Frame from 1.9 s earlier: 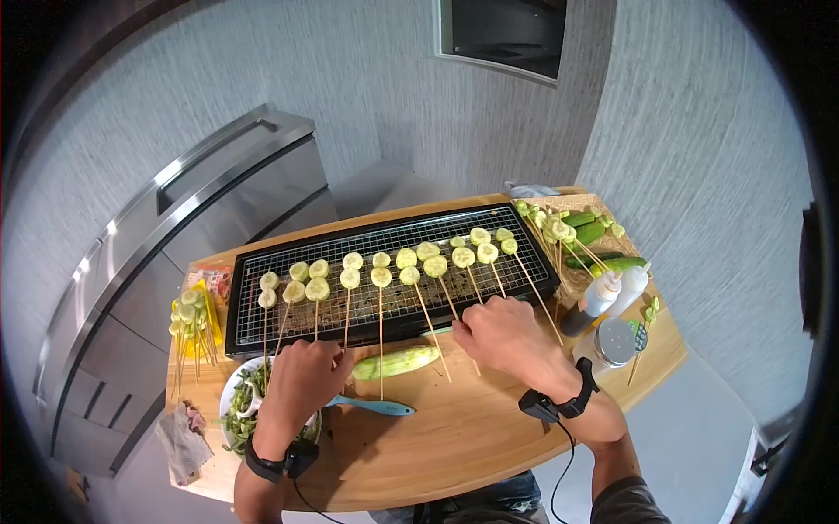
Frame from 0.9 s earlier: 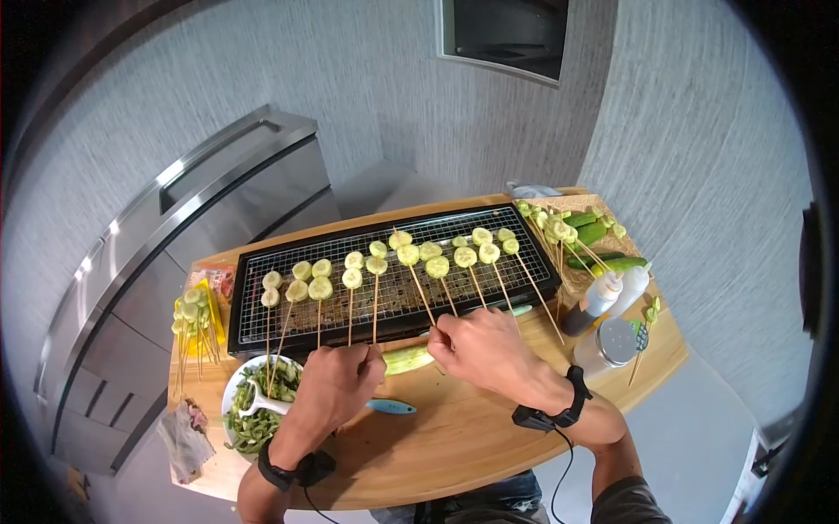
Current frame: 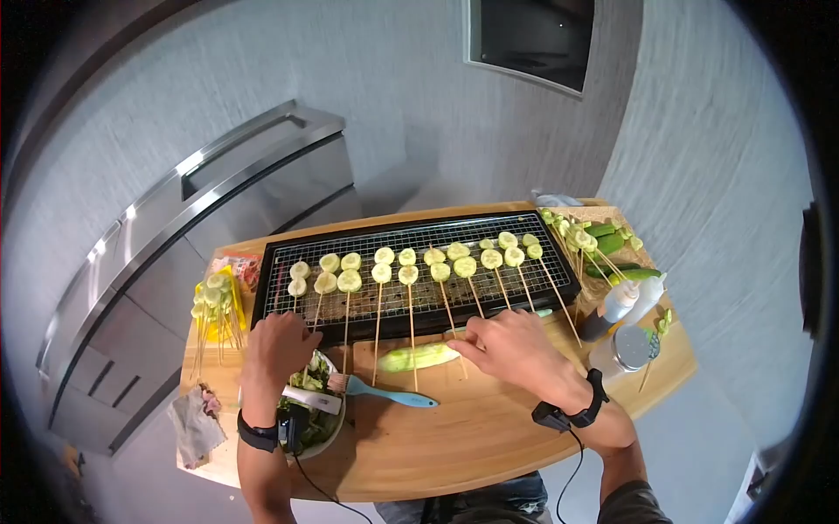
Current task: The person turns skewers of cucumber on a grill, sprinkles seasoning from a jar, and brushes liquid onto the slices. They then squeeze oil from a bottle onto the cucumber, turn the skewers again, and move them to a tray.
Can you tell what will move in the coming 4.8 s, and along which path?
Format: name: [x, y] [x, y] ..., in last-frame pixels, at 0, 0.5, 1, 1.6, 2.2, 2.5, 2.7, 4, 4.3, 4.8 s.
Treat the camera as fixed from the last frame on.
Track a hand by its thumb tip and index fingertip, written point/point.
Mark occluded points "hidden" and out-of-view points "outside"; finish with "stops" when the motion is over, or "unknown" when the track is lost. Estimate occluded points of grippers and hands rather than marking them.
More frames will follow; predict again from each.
clear seasoning shaker with metal lid: [623, 351] [619, 354] [616, 357] [464, 377] [296, 271] [305, 260] [303, 245] [350, 244] [352, 247] [375, 252]
left hand: [314, 337]/[297, 345] [313, 320]/[292, 325] [292, 336]/[279, 335] [410, 440]/[388, 334] [192, 327]/[178, 275] [187, 338]/[180, 302] [186, 337]/[183, 307] [205, 338]/[199, 309] stops
right hand: [456, 344]/[479, 344] [584, 349]/[596, 337] [612, 377]/[633, 329] [480, 407]/[472, 299] [278, 291]/[275, 248] [285, 275]/[282, 242] [286, 264]/[285, 231] [333, 266]/[331, 231] [338, 269]/[336, 233] [354, 279]/[357, 244]

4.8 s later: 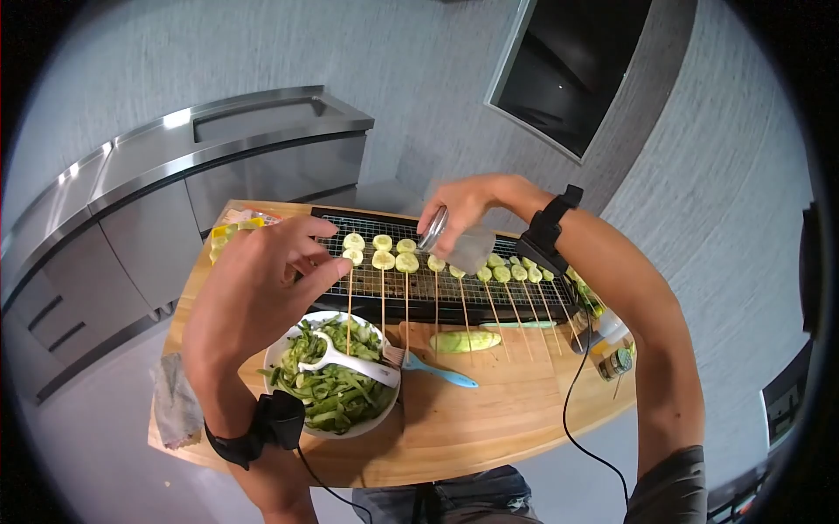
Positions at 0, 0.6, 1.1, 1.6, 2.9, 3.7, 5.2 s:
clear seasoning shaker with metal lid: [459, 240] [466, 234] [491, 248] [496, 242] [538, 253] [557, 252] [545, 256]
left hand: [338, 267]/[322, 234] [343, 270]/[326, 239] [348, 272]/[327, 241] [345, 272]/[324, 242] [342, 277]/[332, 243] [350, 277]/[336, 251] [358, 282]/[346, 250]
right hand: [442, 257]/[429, 231] [448, 249]/[438, 223] [476, 261]/[465, 240] [477, 256]/[467, 231] [524, 263]/[515, 240] [545, 260]/[536, 238] [531, 260]/[523, 238]

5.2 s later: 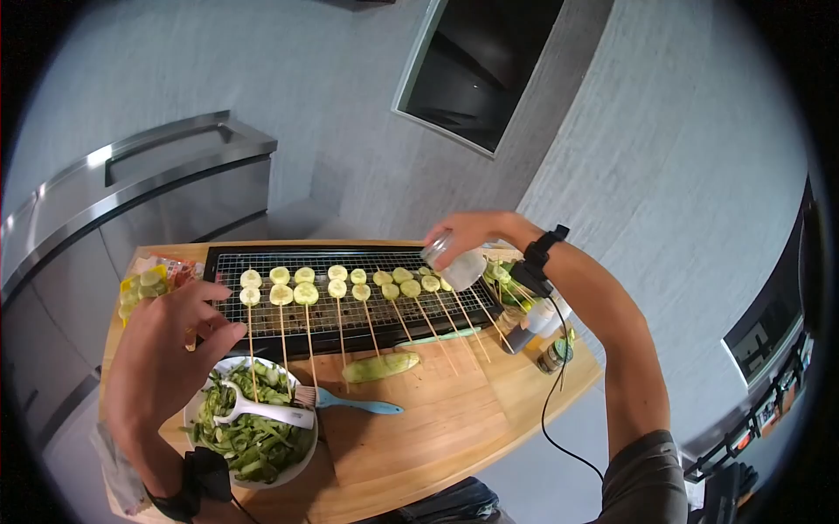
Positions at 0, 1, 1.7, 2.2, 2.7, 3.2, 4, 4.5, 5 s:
clear seasoning shaker with metal lid: [455, 262] [539, 370] [533, 369] stops
small spice jar with green lid: hidden hidden [562, 350] [574, 340] [497, 255] [285, 256] [300, 247] [310, 249] [341, 258]
left hand: [234, 334]/[218, 301] [206, 323]/[204, 283] [234, 333]/[237, 303] [204, 321]/[208, 283] [211, 321]/[199, 291] [195, 318]/[178, 295] [199, 318]/[184, 297] stops
right hand: [439, 270]/[429, 246] [541, 388]/[534, 341] [569, 375]/[573, 331] [566, 349]/[574, 332] [484, 273]/[478, 226] [281, 280]/[272, 249] [294, 264]/[278, 241] [304, 269]/[289, 246] [334, 275]/[317, 250]

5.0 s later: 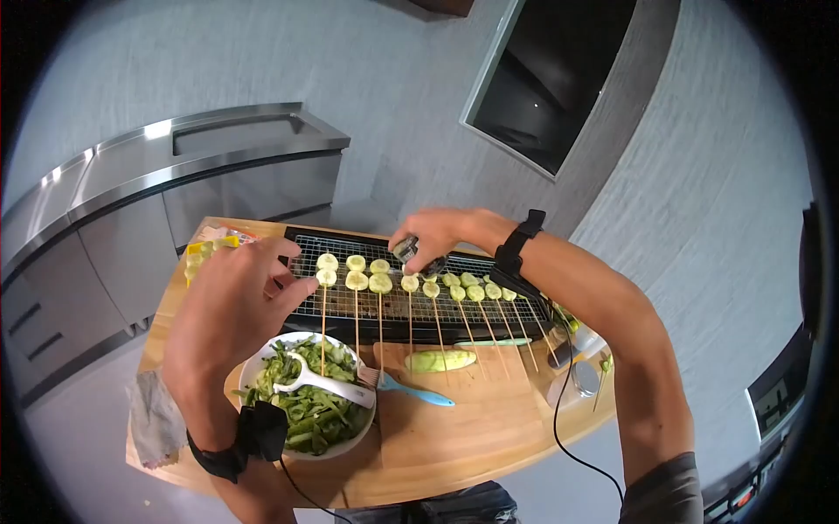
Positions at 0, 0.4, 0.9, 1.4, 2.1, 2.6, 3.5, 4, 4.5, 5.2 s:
small spice jar with green lid: [418, 255] [426, 254] [457, 256] [486, 261] [515, 266] [537, 271] [548, 275] [529, 269] [493, 261] [435, 252]
left hand: [307, 285]/[290, 263] [311, 287]/[292, 264] [315, 286]/[296, 265] [313, 286]/[297, 263] [315, 290]/[302, 265] [315, 290]/[300, 263] [325, 292]/[309, 267] [332, 295]/[319, 269] [325, 295]/[309, 267] [316, 290]/[301, 266]
right hand: [412, 269]/[396, 245] [417, 270]/[400, 245] [446, 275]/[432, 249] [478, 278]/[466, 253] [503, 280]/[493, 257] [528, 286]/[520, 264] [539, 290]/[535, 269] [519, 283]/[509, 263] [481, 276]/[471, 257] [422, 268]/[408, 241]

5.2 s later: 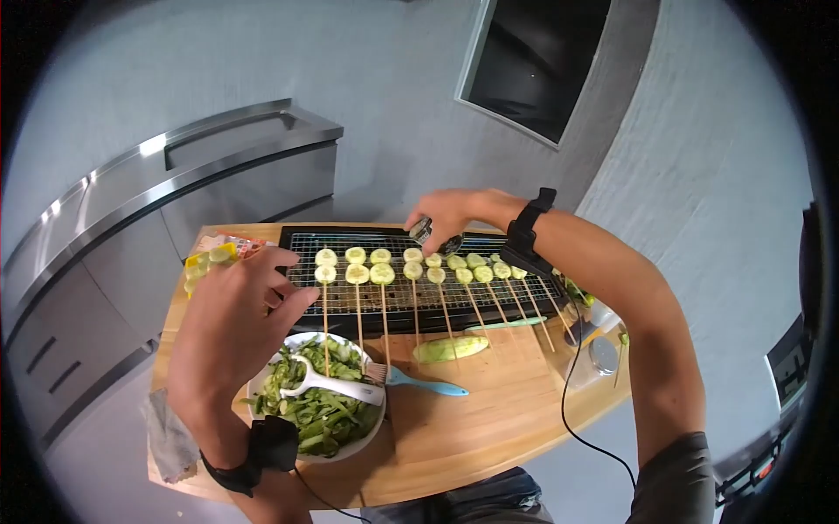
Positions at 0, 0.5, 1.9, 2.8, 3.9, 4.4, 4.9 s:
small spice jar with green lid: [434, 236] [362, 233] [636, 345] hidden [619, 351] stops
light blue basting brush: [416, 383] [416, 383] [416, 383] [416, 383] [439, 324] [333, 219] [332, 230]
left hand: [303, 295]/[286, 271] [297, 293]/[283, 267] [273, 291]/[271, 260] [300, 294]/[288, 275] [325, 328]/[309, 319] [318, 339]/[312, 332] [318, 335]/[313, 326]
right hand: [423, 254]/[407, 227] [358, 256]/[339, 230] [625, 349]/[633, 333] [582, 362]/[573, 350] [462, 318]/[465, 309] [327, 209]/[345, 206] [331, 229]/[338, 221]

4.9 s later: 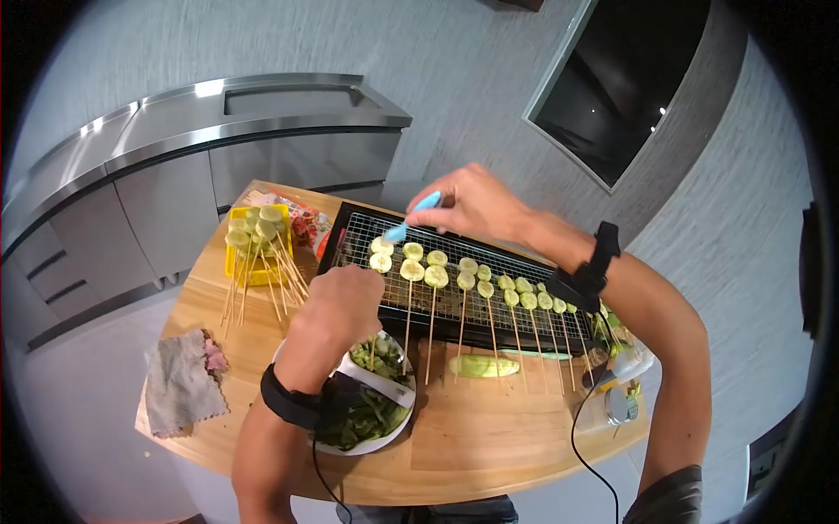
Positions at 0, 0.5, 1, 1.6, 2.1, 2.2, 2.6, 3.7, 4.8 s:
light blue basting brush: [408, 221] [414, 176] [443, 228] [445, 244] [453, 197] [457, 201] [466, 236] [478, 201] [505, 245]
left hand: [364, 324]/[361, 314] [395, 331]/[372, 321] [418, 341]/[387, 343] [412, 340]/[392, 334] [418, 332]/[390, 328] [424, 337]/[398, 328] [440, 357]/[419, 347] [439, 352]/[422, 346] [458, 369]/[449, 367]
right hand: [412, 221]/[417, 214] [414, 175]/[420, 177] [439, 201]/[445, 218] [447, 236]/[442, 241] [452, 189]/[453, 199] [464, 193]/[459, 200] [466, 210]/[465, 229] [485, 195]/[475, 196] [517, 246]/[505, 238]

